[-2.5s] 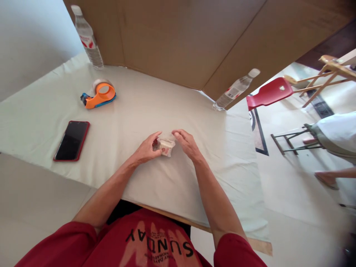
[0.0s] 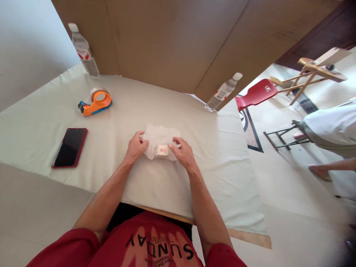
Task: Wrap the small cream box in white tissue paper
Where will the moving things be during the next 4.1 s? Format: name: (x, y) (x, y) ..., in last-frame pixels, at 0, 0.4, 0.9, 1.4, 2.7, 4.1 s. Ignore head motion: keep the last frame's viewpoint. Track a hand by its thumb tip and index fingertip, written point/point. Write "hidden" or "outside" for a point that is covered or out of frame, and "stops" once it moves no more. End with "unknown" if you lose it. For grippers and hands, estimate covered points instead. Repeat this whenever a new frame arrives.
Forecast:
small cream box: (162, 150) (162, 150) (190, 152) (206, 163) (161, 149) (159, 148)
white tissue paper: (161, 142) (162, 149) (162, 151) (159, 151) (159, 147) (161, 139)
left hand: (147, 141)/(145, 133) (144, 143)/(145, 134) (144, 143)/(144, 133) (143, 141)/(144, 132) (151, 164)/(154, 145) (150, 159)/(153, 156)
right hand: (171, 145)/(172, 140) (168, 174)/(166, 176) (187, 157)/(190, 148) (168, 163)/(166, 153) (163, 153)/(158, 142) (165, 158)/(162, 157)

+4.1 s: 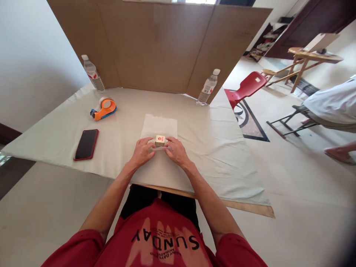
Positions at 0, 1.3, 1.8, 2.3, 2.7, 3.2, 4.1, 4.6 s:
small cream box: (160, 140) (161, 146) (155, 146) (153, 148) (152, 147) (152, 146) (160, 146) (161, 146)
white tissue paper: (160, 132) (161, 134) (161, 134) (157, 141) (156, 141) (157, 140) (166, 135) (167, 139)
left hand: (153, 151)/(155, 148) (159, 143)/(156, 145) (148, 142)/(148, 140) (147, 145)/(141, 142) (149, 142)/(144, 145) (148, 145)/(147, 144) (156, 147)/(159, 144) (156, 147)/(159, 142)
right hand: (165, 148)/(163, 148) (167, 142)/(167, 141) (159, 150)/(157, 146) (156, 150)/(156, 145) (156, 150)/(155, 145) (156, 150)/(155, 145) (166, 145)/(162, 139) (175, 146)/(178, 140)

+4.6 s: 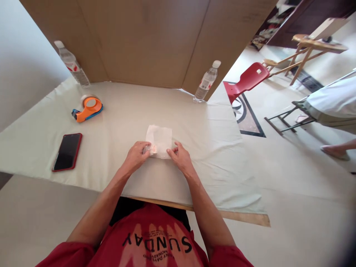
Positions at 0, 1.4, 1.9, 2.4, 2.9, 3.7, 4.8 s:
white tissue paper: (160, 142) (159, 140) (157, 139) (155, 137) (156, 140) (155, 139) (154, 152)
left hand: (147, 151)/(151, 144) (149, 150)/(151, 144) (151, 150)/(155, 151) (152, 152)/(155, 141) (154, 150)/(156, 141) (153, 150)/(161, 146) (148, 156)/(152, 149)

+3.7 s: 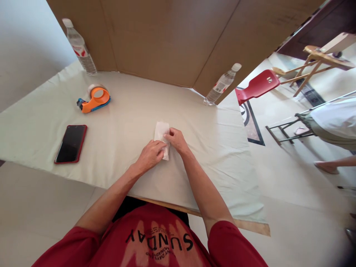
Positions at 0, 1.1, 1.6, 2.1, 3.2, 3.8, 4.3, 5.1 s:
white tissue paper: (162, 139) (160, 152) (162, 156) (164, 153) (164, 154) (164, 156) stops
left hand: (160, 150)/(168, 147) (154, 156)/(159, 149) (161, 155)/(158, 148) (160, 157)/(158, 150) (164, 149)/(161, 152) (163, 150)/(161, 150) (163, 150)/(161, 150) (163, 153)/(161, 152)
right hand: (165, 136)/(168, 137) (164, 158)/(161, 151) (165, 152)/(170, 158) (169, 151)/(174, 142) (173, 151)/(171, 151) (172, 151)/(170, 153) (168, 149)/(166, 142) (166, 147)/(165, 143)

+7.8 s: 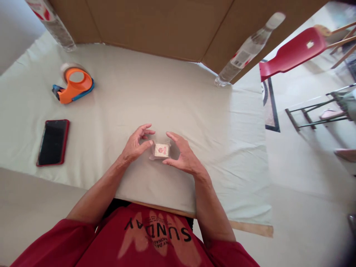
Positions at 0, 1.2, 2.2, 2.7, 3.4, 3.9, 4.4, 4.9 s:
small cream box: (161, 151) (162, 149) (161, 153) (157, 158) (161, 151) stops
white tissue paper: (160, 151) (162, 149) (162, 149) (162, 144) (164, 140) (164, 146) (165, 141) (162, 150)
left hand: (152, 141)/(151, 126) (160, 152)/(159, 133) (164, 157)/(167, 130) (158, 141)/(161, 134) (158, 139)/(154, 130) (143, 130)/(143, 129) (151, 140)/(154, 137) (150, 142)/(155, 137)
right hand: (162, 162)/(165, 133) (170, 144)/(167, 137) (172, 132)/(172, 137) (174, 107)/(175, 114) (175, 133)/(171, 136) (190, 132)/(189, 130) (171, 148)/(169, 142) (169, 160)/(168, 153)

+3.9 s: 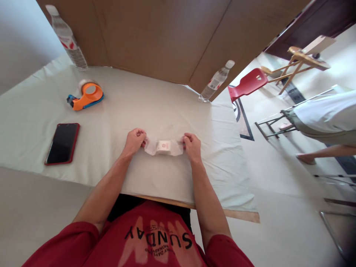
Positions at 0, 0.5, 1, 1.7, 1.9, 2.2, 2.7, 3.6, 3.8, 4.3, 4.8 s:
small cream box: (164, 146) (164, 146) (164, 146) (203, 150) (203, 151) (203, 151) (201, 150) (161, 142) stops
white tissue paper: (164, 146) (167, 139) (164, 148) (162, 145) (162, 145) (162, 145) (162, 145) (162, 145) (162, 145) (162, 145) (160, 142)
left hand: (145, 134)/(145, 133) (153, 140)/(156, 139) (151, 144)/(155, 140) (159, 157)/(161, 139) (158, 158)/(160, 139) (158, 158)/(159, 139) (159, 151)/(158, 136) (157, 155)/(159, 138) (156, 155)/(158, 138) (156, 151)/(157, 137) (157, 147)/(161, 135)
right hand: (184, 135)/(183, 135) (170, 148)/(168, 143) (169, 159)/(167, 153) (200, 151)/(205, 143) (177, 152)/(173, 146) (167, 140)/(168, 133) (197, 152)/(200, 141) (165, 149)/(164, 136) (165, 148)/(163, 136) (166, 164)/(166, 150) (166, 163)/(160, 160)

